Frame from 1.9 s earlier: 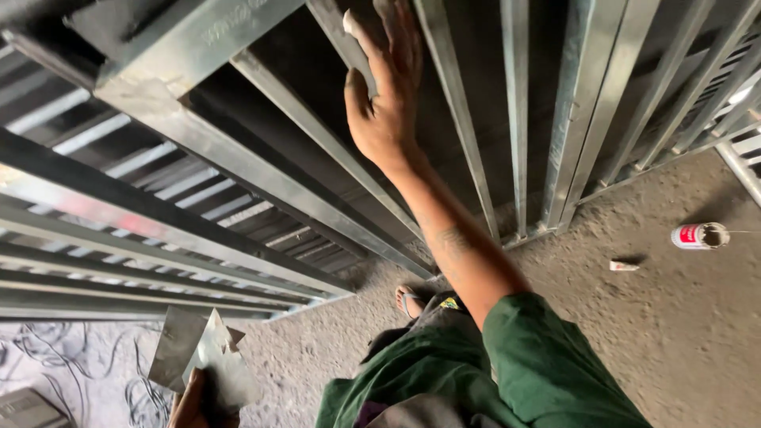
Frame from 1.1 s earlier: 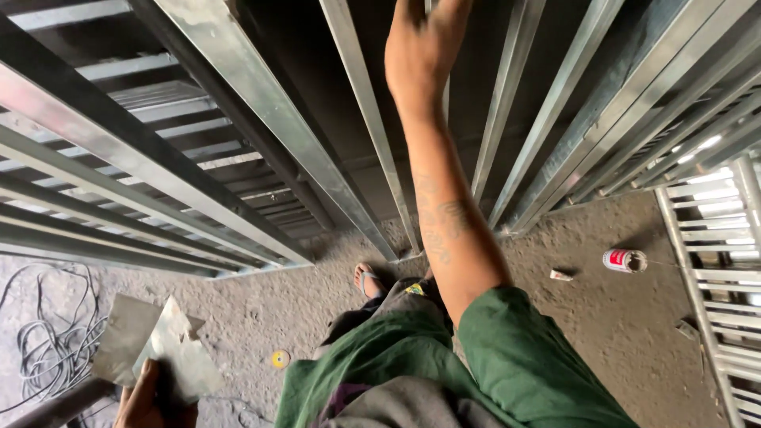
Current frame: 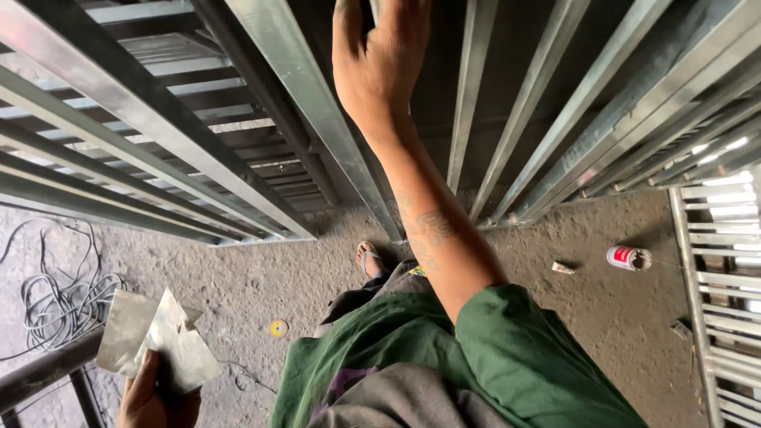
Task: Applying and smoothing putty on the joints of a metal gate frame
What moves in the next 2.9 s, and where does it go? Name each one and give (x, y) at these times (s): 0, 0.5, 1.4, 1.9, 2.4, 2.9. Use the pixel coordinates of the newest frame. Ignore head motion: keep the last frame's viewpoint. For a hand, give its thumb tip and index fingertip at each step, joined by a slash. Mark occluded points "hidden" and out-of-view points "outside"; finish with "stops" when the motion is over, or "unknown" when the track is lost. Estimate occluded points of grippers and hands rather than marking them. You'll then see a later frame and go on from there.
putty-smeared metal scraper plate: (178, 345) (178, 347) (243, 301) (329, 299) (200, 255) (74, 267)
thin metal scraper plate: (127, 329) (124, 331) (165, 247) (258, 232) (151, 197) (25, 211)
left hand: (151, 348)/(160, 326) (148, 349)/(157, 325) (201, 299)/(202, 282) (285, 282)/(288, 265) (170, 251)/(172, 243) (30, 261)/(53, 240)
right hand: outside outside (331, 254)/(292, 245) (402, 316)/(359, 302) (377, 209)/(364, 168) outside

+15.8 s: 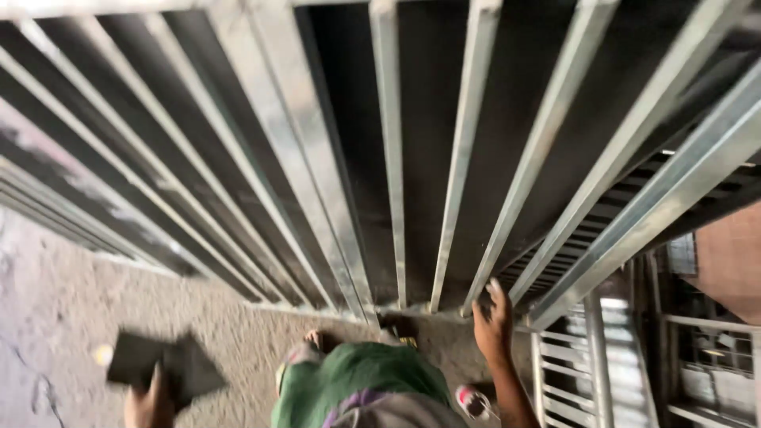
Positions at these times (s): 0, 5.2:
right hand: (474, 301)/(493, 281) (284, 36)/(321, 5)

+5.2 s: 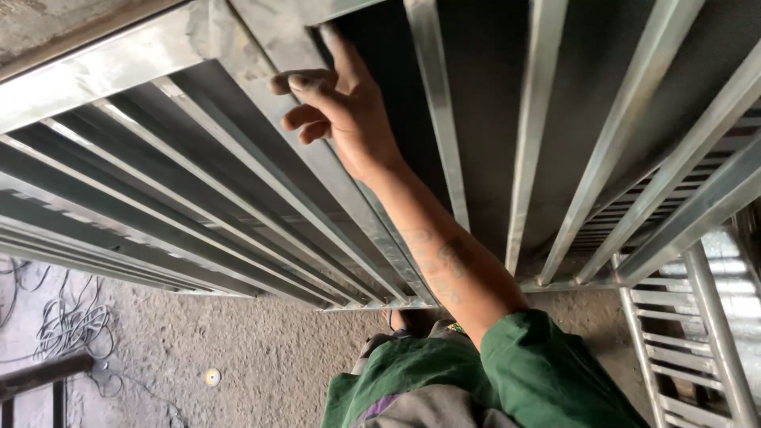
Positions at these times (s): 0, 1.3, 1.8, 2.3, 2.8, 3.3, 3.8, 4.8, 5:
putty-smeared metal scraper plate: hidden hidden hidden hidden (337, 308) outside outside outside outside
thin metal scraper plate: hidden hidden hidden hidden (300, 273) (367, 388) outside outside outside
right hand: (299, 81)/(325, 22) (284, 81)/(329, 22) (290, 98)/(326, 27) (306, 257)/(311, 220) (355, 333)/(337, 290) outside outside outside outside

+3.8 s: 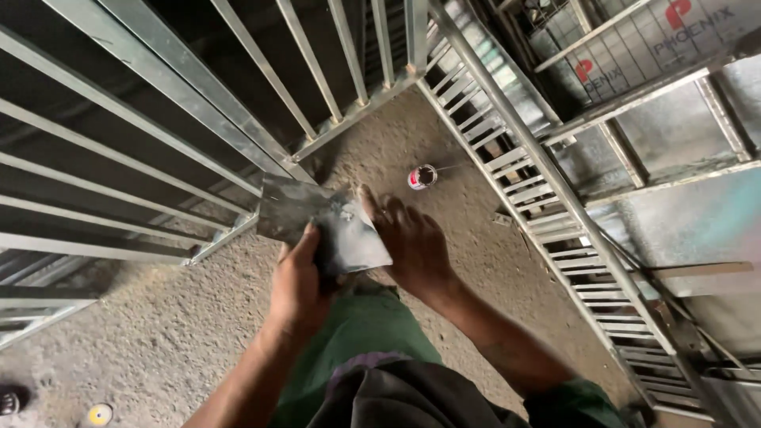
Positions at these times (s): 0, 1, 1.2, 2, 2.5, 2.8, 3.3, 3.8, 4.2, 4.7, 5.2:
putty-smeared metal scraper plate: (351, 235) (354, 265) (418, 291) (350, 230) (353, 224) (361, 209) (384, 204) (382, 204) (374, 208) (382, 204) (384, 221)
thin metal scraper plate: (288, 208) (334, 209) (359, 207) (428, 200) (386, 209) (380, 222) (391, 222) (377, 229) (400, 213) (391, 218) (409, 203)
left hand: (308, 225)/(311, 229) (345, 240)/(344, 252) (429, 266)/(419, 267) (346, 218)/(347, 215) (351, 214)/(354, 210) (362, 200)/(364, 196) (382, 198)/(385, 195) (380, 199)/(384, 194) (377, 199)/(380, 198) (380, 197)/(381, 196) (390, 208)/(391, 226)
right hand: (375, 230)/(370, 203) (422, 274)/(409, 237) (437, 241)/(408, 231) (435, 195)/(432, 178) (387, 210)/(386, 200) (387, 221)/(387, 212) (397, 222)/(401, 215) (385, 228)/(385, 222) (398, 213)/(404, 205) (395, 221)/(399, 214) (412, 208)/(420, 201)

